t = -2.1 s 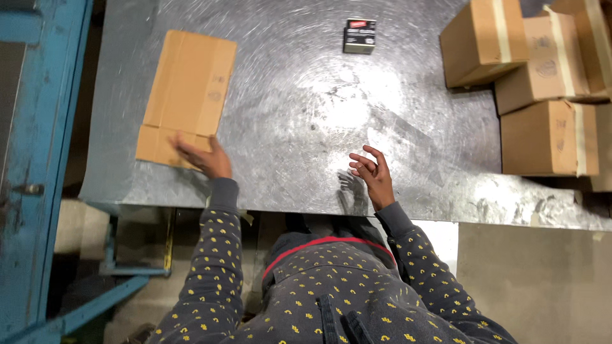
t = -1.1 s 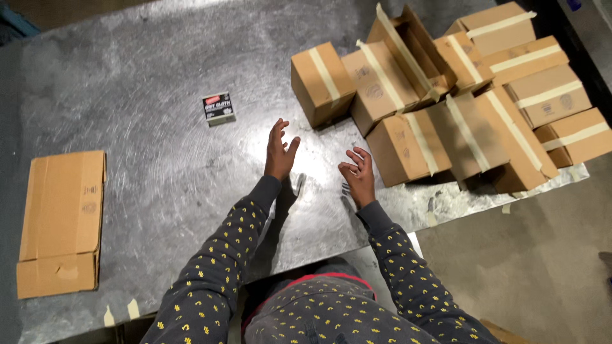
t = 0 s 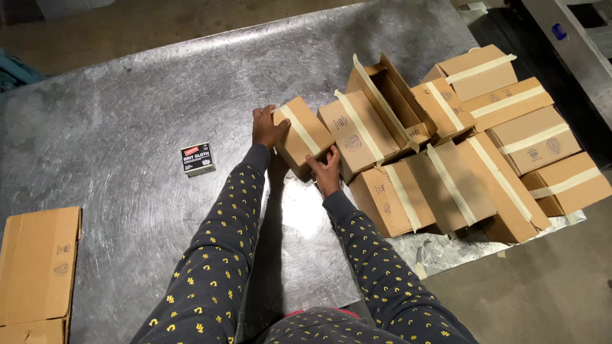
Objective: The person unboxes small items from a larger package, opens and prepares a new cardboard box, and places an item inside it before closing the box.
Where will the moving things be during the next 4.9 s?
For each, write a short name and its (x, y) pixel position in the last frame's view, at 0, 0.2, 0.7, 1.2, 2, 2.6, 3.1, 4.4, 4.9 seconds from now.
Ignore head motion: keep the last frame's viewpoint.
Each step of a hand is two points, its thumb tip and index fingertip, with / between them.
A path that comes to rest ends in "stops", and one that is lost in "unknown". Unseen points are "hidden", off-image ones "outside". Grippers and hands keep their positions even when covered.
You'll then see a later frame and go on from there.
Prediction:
small brown cardboard box: (301, 136) (299, 146) (290, 176) (255, 236) (234, 271) (235, 269) (242, 262) (227, 275) (243, 263)
strip of masking tape: (300, 129) (300, 129) (300, 129) (300, 129) (300, 129) (234, 267) (230, 273) (261, 239) (321, 235)
left hand: (290, 121)/(274, 106) (285, 129)/(275, 121) (272, 173)/(257, 162) (230, 252)/(213, 237) (189, 291)/(188, 286) (178, 294)/(180, 293) (183, 295)/(184, 296) (201, 281)/(209, 271) (218, 297)/(220, 285)
right hand: (305, 153)/(332, 144) (302, 153)/(332, 143) (290, 186)/(324, 163) (260, 257)/(286, 216) (230, 308)/(253, 261) (230, 302)/(253, 262) (237, 295)/(248, 260) (262, 263)/(264, 258) (317, 236)/(317, 233)

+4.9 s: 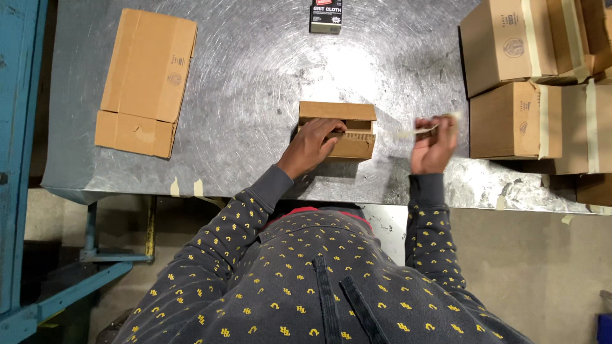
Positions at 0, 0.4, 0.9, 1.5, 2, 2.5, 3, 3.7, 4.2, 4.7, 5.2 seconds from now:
small brown cardboard box: (337, 130) (337, 130) (342, 129) (342, 129) (342, 129) (342, 129) (342, 129) (342, 129) (349, 126) (347, 124) (342, 130)
strip of masking tape: (428, 126) (394, 113) (296, 150) (282, 177) (241, 198) (231, 209) (230, 194) stops
left hand: (337, 137)/(344, 126) (342, 145)/(344, 122) (286, 153)/(286, 138) (277, 167)/(279, 164) (243, 201)/(240, 194) (236, 210)/(236, 212) (240, 195)/(239, 198) (277, 206)/(272, 214) (322, 128)/(323, 117) (346, 147)/(349, 128) (329, 145)/(322, 110)
right hand: (443, 117)/(441, 116) (397, 111)/(395, 109) (289, 146)/(291, 138) (270, 156)/(277, 144) (236, 177)/(236, 169) (226, 191)/(228, 184) (227, 186)/(233, 178) (262, 161)/(252, 156) (367, 128)/(357, 129) (349, 147)/(348, 139) (349, 138)/(349, 140)

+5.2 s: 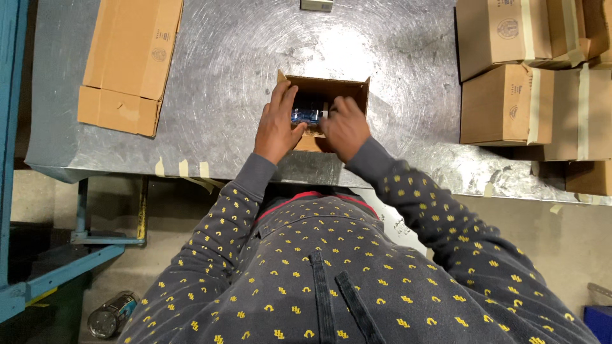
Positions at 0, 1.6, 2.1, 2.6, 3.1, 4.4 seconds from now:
small brown cardboard box: (321, 111) (322, 112) (329, 106) (336, 102) (332, 114) (318, 120)
blue jar with white lid: (309, 117) outside outside stops
left hand: (305, 125)/(298, 87) (299, 119)/(289, 95) (303, 120)/(300, 100) (303, 124)/(277, 76) (301, 146)/(290, 91) (286, 113)/(280, 105)
right hand: (327, 119)/(327, 121) outside (358, 7)/outside (371, 38)/(382, 25) (365, 112)/(367, 96) (361, 118)/(356, 134)

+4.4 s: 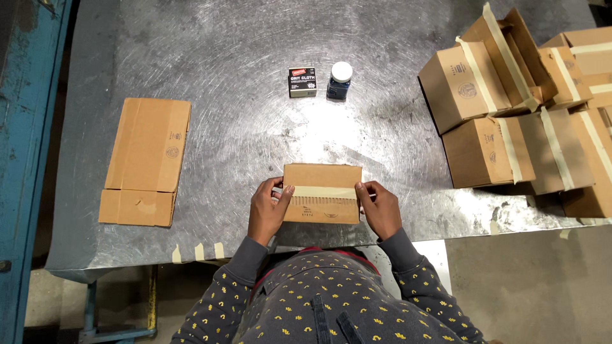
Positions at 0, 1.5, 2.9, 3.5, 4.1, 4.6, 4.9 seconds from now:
small brown cardboard box: (322, 194) (325, 188) (342, 187) (337, 183) (341, 179) stops
strip of masking tape: (322, 192) (325, 185) (314, 187) (251, 166) (265, 194) (261, 240) (258, 262)
left hand: (292, 189)/(285, 182) (290, 186)/(284, 184) (305, 192)/(313, 186) (255, 180)/(261, 172) (267, 211)/(262, 193) (258, 250)/(249, 229) (263, 267)/(262, 263)
right hand: (359, 184)/(357, 197) (362, 184)/(365, 189) (333, 195)/(347, 171) (316, 200)/(321, 179) (283, 234)/(279, 217) (260, 225)/(266, 222) (253, 236)/(251, 235)

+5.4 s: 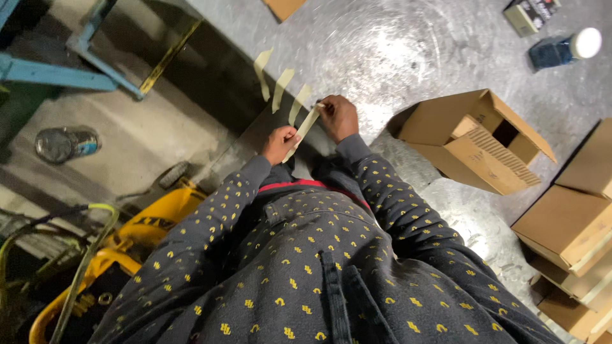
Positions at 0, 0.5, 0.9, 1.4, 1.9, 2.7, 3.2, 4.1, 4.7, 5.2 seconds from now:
small brown cardboard box: (475, 141) (475, 141) (475, 141) (475, 141) (475, 141) (469, 157) (475, 149) (463, 146) (433, 158) (405, 127)
strip of masking tape: (305, 127) (304, 124) (307, 118) (306, 120) (319, 112) stops
left hand: (300, 136)/(296, 136) (300, 133)/(298, 132) (299, 130)/(298, 129) (295, 133)/(294, 128) (350, 140)/(348, 135) (476, 167)/(497, 162) (476, 117)/(493, 114) (435, 165)/(468, 147) (393, 164)/(413, 154) (371, 128)/(371, 109)
right hand: (317, 109)/(319, 103) (319, 108)/(326, 106) (306, 119)/(327, 97) (324, 104)/(331, 96) (425, 142)/(430, 137) (499, 176)/(482, 165) (539, 194)/(563, 199) (490, 211)/(488, 193) (447, 201)/(457, 204) (435, 176)/(448, 169)

